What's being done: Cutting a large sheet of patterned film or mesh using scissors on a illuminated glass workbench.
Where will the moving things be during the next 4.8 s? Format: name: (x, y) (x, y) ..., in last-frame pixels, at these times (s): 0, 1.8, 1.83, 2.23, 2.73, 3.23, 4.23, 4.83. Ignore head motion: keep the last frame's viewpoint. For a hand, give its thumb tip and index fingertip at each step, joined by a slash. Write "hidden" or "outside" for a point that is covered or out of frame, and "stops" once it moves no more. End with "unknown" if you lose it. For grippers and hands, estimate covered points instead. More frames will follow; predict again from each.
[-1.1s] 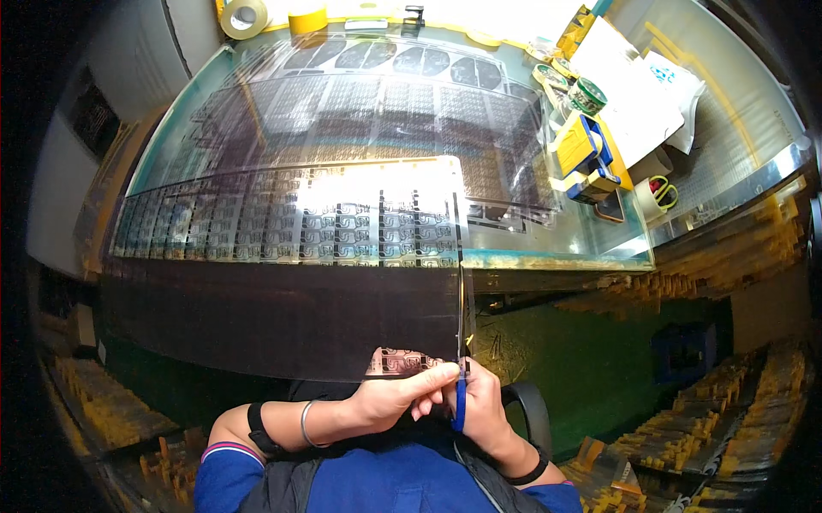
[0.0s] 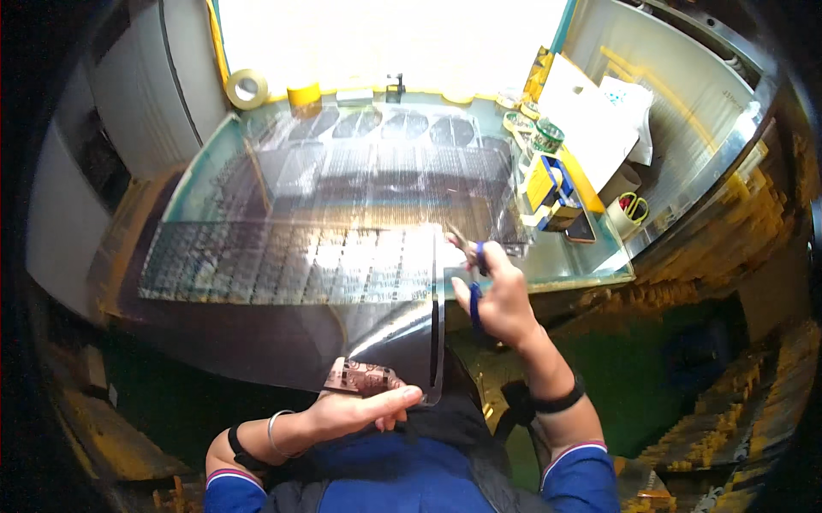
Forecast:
blue-handled scissors: (473, 265) (455, 374) (455, 372) (448, 374) (450, 384) (450, 384) (456, 381) (466, 381)
large patterned transparent film sheet: (289, 301) (293, 266) (294, 266) (296, 269) (299, 273) (298, 280) (299, 303) (291, 278)
left hand: (411, 391)/(404, 406) (423, 319)/(429, 321) (423, 318)/(429, 320) (424, 328)/(430, 331) (431, 335)/(436, 337) (429, 346)/(433, 351) (434, 386)/(438, 393) (416, 350)/(418, 353)
right hand: (461, 282)/(472, 266) (463, 388)/(435, 413) (463, 386)/(435, 413) (452, 389)/(433, 419) (435, 401)/(434, 422) (435, 401)/(441, 423) (441, 394)/(440, 411) (447, 401)/(453, 419)

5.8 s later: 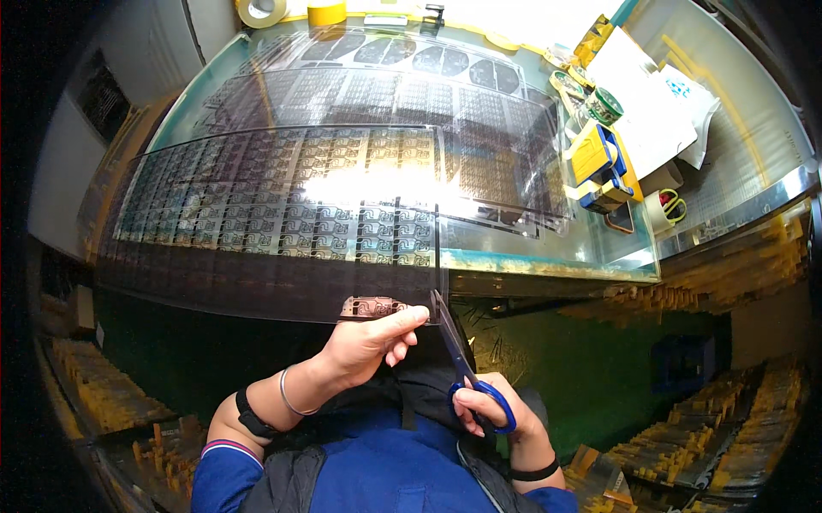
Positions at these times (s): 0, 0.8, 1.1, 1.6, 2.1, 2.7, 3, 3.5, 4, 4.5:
blue-handled scissors: (462, 367) (456, 371) (458, 371) (462, 368) (468, 362) (470, 364) (469, 361) (584, 316) (577, 317) (534, 338)
large patterned transparent film sheet: (276, 221) (284, 234) (286, 237) (290, 246) (297, 253) (300, 255) (285, 225) (282, 211) (175, 167) (287, 166)
left hand: (418, 309)/(418, 320) (435, 325)/(435, 335) (439, 331)/(438, 340) (446, 346)/(447, 356) (454, 361)/(454, 375) (458, 365)/(460, 378) (445, 325)/(447, 334) (126, 272)/(131, 274) (109, 107)/(107, 115) (308, 94)/(318, 83)
right hand: (456, 394)/(462, 413) (435, 388)/(455, 406) (436, 388)/(452, 409) (440, 380)/(451, 400) (448, 376)/(452, 386) (451, 377)/(447, 382) (448, 376)/(447, 395) (565, 327)/(536, 335) (550, 326)/(531, 335) (510, 348)/(499, 355)

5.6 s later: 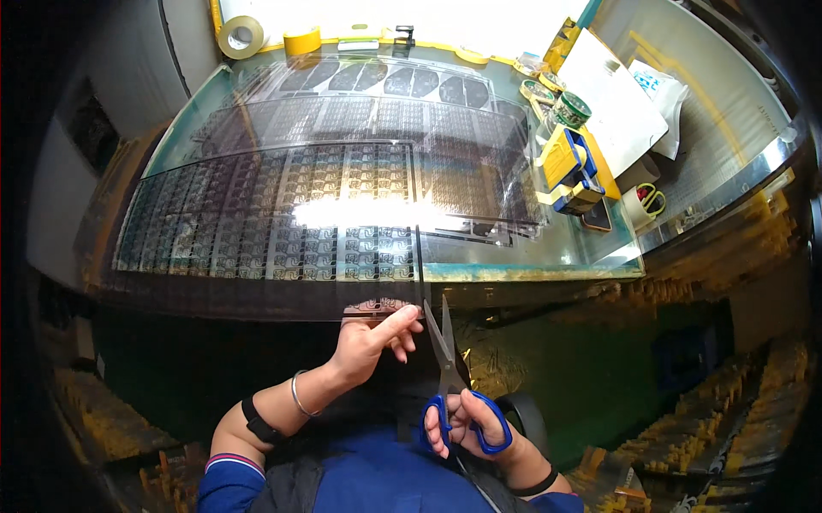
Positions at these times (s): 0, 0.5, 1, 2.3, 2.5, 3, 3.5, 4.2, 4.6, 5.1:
large patterned transparent film sheet: (267, 233) (281, 235) (282, 242) (277, 272) (280, 275) (281, 278) (262, 247) (261, 246) (265, 251) (270, 259)
left hand: (407, 309)/(418, 315) (428, 316)/(435, 320) (432, 322)/(436, 323) (425, 371)/(431, 373) (428, 376)/(433, 379) (429, 379)/(433, 386) (391, 322)/(397, 330) (402, 323)/(403, 333) (410, 326)/(410, 336) (421, 338)/(418, 347)
right hand: (466, 389)/(431, 423) (446, 390)/(430, 417) (433, 396)/(433, 418) (432, 393)/(435, 412) (435, 387)/(435, 406) (438, 384)/(441, 407) (439, 406)/(447, 415) (437, 401)/(441, 417) (423, 403)/(439, 422) (424, 396)/(440, 414)

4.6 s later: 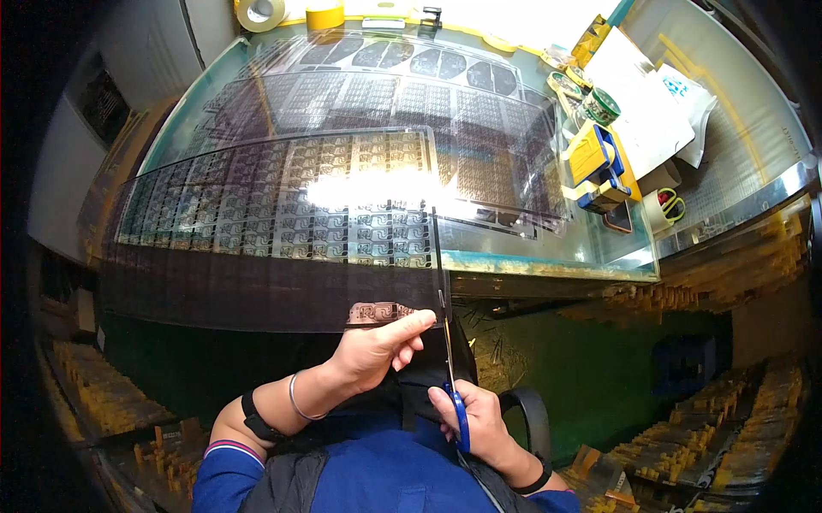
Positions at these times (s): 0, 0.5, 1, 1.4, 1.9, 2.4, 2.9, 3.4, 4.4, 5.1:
blue-handled scissors: (451, 372) (454, 368) (459, 367) (462, 364) (466, 362) (465, 364) (477, 209) (453, 268) (464, 351) (453, 361)
large patterned transparent film sheet: (276, 228) (282, 237) (287, 245) (291, 251) (297, 258) (284, 251) (254, 259) (257, 197) (268, 207) (281, 214)
left hand: (426, 315)/(425, 325) (436, 328)/(432, 337) (442, 345)/(442, 354) (447, 355)/(447, 368) (452, 367)/(450, 382) (441, 354)/(443, 366) (379, 393)/(369, 406) (382, 65)/(386, 99) (415, 294)/(421, 303) (437, 306)/(441, 313)
right hand: (431, 394)/(446, 414) (433, 387)/(447, 406) (437, 379)/(447, 397) (442, 379)/(449, 397) (448, 382)/(451, 388) (447, 379)/(446, 395) (465, 236)/(477, 222) (406, 292)/(414, 295) (472, 368)/(434, 385) (458, 378)/(430, 406)

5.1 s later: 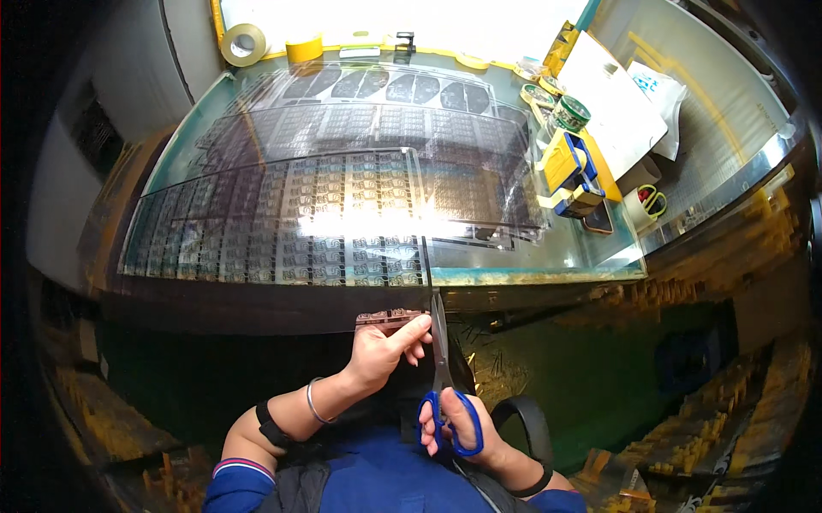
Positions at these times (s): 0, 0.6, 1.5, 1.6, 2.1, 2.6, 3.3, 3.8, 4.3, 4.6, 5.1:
large patterned transparent film sheet: (274, 244) (278, 253) (274, 274) (274, 276) (278, 285) (259, 250) (257, 257) (263, 260) (272, 268) (275, 273) (279, 281)
left hand: (424, 321)/(429, 327) (427, 329)/(433, 333) (421, 363)/(427, 370) (422, 367)/(428, 377) (425, 379)/(431, 388) (399, 332)/(410, 336) (395, 326)/(400, 335) (405, 332)/(410, 341) (413, 345)/(418, 356) (421, 356)/(425, 367) (428, 368)/(430, 382)
right hand: (449, 387)/(425, 417) (428, 399)/(426, 417) (428, 396)/(433, 416) (429, 395)/(433, 414) (433, 389)/(435, 411) (444, 399)/(454, 416) (445, 402)/(451, 416) (423, 404)/(440, 423) (425, 398)/(440, 415) (425, 396)/(439, 414) (430, 389)/(436, 406)

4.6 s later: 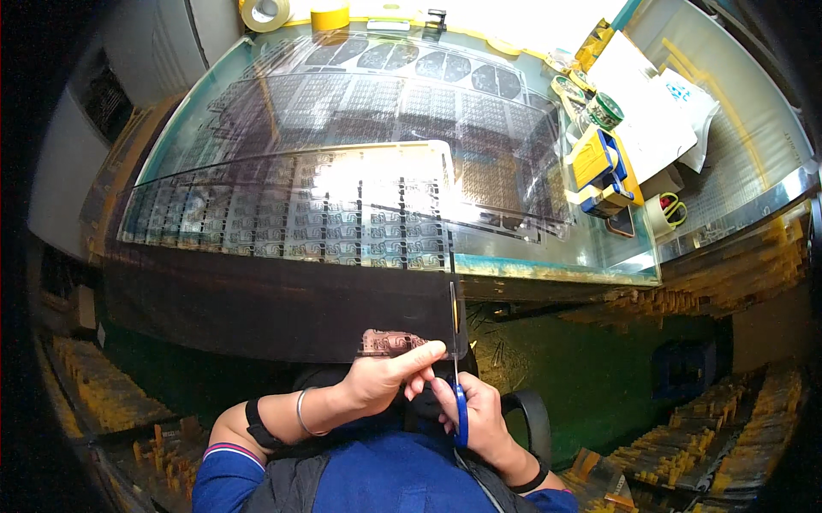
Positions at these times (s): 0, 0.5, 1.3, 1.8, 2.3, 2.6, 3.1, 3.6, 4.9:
blue-handled scissors: (456, 368) (460, 367) (464, 368) (516, 291) (613, 303) (619, 318) (619, 325) (634, 232) (582, 224)
large patterned transparent film sheet: (285, 248) (289, 256) (296, 262) (262, 250) (297, 236) (321, 233) (305, 237) (312, 181) (355, 137)
left hand: (436, 346)/(438, 357) (442, 359)/(442, 374) (449, 366)/(450, 382) (419, 368)/(433, 362) (132, 290)/(137, 291) (128, 274)/(135, 270) (121, 274)/(127, 264) (125, 190)/(132, 181) (174, 198)/(171, 178)
right hand: (434, 386)/(446, 406) (440, 380)/(444, 397) (440, 383)/(438, 389) (454, 319)/(469, 315) (564, 288)/(578, 296) (573, 304)/(588, 313) (580, 309)/(587, 317) (597, 226)/(605, 238) (561, 220)/(573, 221)

